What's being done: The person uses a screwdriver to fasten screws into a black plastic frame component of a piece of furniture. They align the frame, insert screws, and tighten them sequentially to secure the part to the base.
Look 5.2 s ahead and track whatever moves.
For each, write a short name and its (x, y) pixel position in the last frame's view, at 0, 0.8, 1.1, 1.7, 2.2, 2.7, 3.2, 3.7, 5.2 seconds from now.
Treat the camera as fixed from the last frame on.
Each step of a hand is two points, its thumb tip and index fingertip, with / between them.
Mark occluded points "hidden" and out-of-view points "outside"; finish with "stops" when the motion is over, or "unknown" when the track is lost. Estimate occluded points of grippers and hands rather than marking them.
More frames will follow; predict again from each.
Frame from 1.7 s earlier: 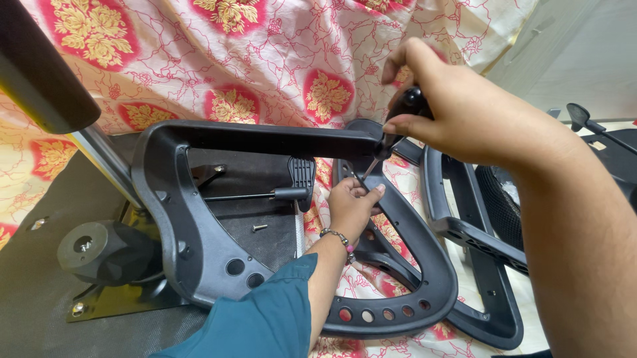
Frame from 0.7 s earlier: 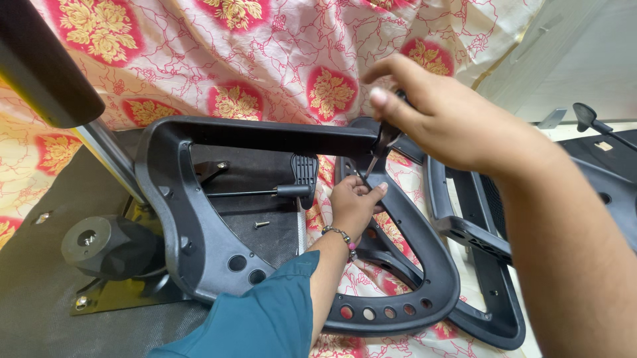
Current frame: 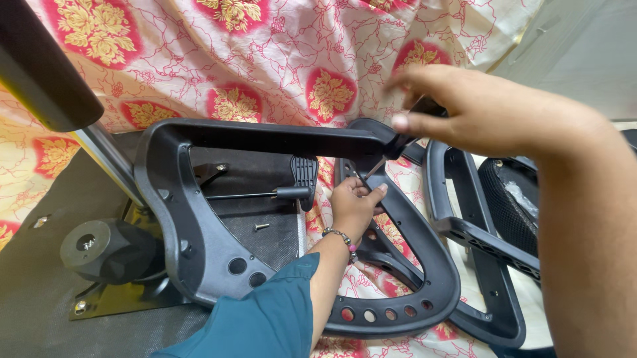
black-handled screwdriver: (402, 139) (404, 131) (408, 133) (409, 129) (393, 130) (410, 126) (411, 130) (414, 134) (401, 130)
right hand: (397, 118)/(391, 92) (402, 115)/(409, 92) (408, 108)/(428, 102) (410, 67)/(432, 49) (391, 150)/(380, 121) (401, 109)/(438, 94) (419, 114)/(441, 100) (415, 119)/(445, 108) (398, 88)/(401, 93)

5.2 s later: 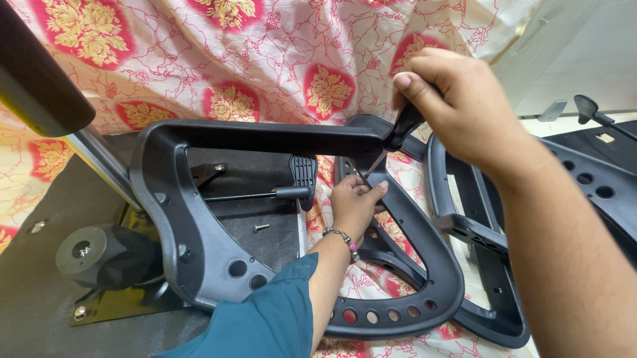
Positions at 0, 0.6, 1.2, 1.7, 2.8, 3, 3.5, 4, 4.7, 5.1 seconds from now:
black-handled screwdriver: (402, 126) (405, 127) (398, 119) (401, 128) (402, 121) (398, 120) (404, 120) (402, 120) (410, 126) (470, 115)
left hand: (386, 184)/(375, 188) (387, 185)/(375, 189) (386, 184)/(377, 186) (385, 185)/(377, 188) (386, 185)/(377, 186) (386, 185)/(377, 185) (386, 186)/(376, 188) (386, 186)/(375, 188) (385, 181)/(364, 182) (384, 181)/(368, 181)
right hand: (398, 82)/(402, 87) (407, 113)/(410, 78) (400, 107)/(406, 70) (392, 123)/(405, 74) (411, 77)/(426, 66) (431, 73)/(409, 69) (449, 74)/(420, 74) (458, 62)/(410, 79) (408, 98)/(414, 88) (470, 64)/(482, 61)

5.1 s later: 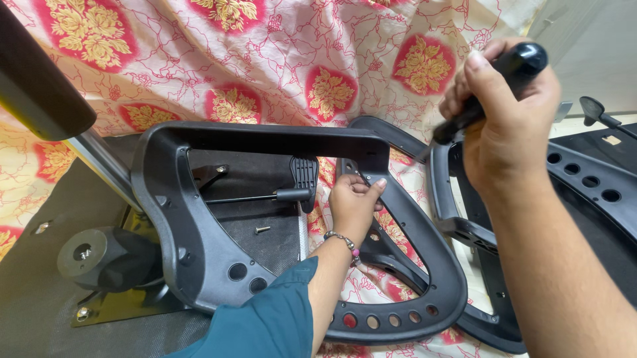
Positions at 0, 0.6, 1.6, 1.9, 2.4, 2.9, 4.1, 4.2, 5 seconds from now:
black-handled screwdriver: (468, 114) (376, 162) (370, 173) (372, 173) (435, 134) (412, 125) (405, 124) stops
left hand: (383, 181)/(368, 182) (381, 185)/(368, 184) (370, 187)/(364, 182) (368, 194)/(365, 183) (384, 181)/(371, 188) stops
right hand: (467, 63)/(480, 60) (368, 175)/(385, 163) (369, 181)/(379, 177) (369, 184)/(379, 172) (413, 141)/(422, 113) (401, 102)/(433, 75) (388, 117)/(419, 90) (382, 117)/(417, 92) (406, 129)/(418, 81)

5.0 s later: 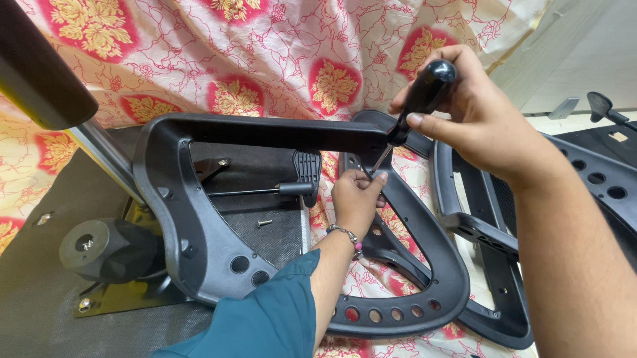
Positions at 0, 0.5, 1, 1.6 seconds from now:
black-handled screwdriver: (410, 114) (406, 110) (417, 114) (415, 130)
right hand: (411, 120)/(424, 71) (424, 86)/(416, 54) (440, 71)/(436, 60) (392, 141)/(405, 129)

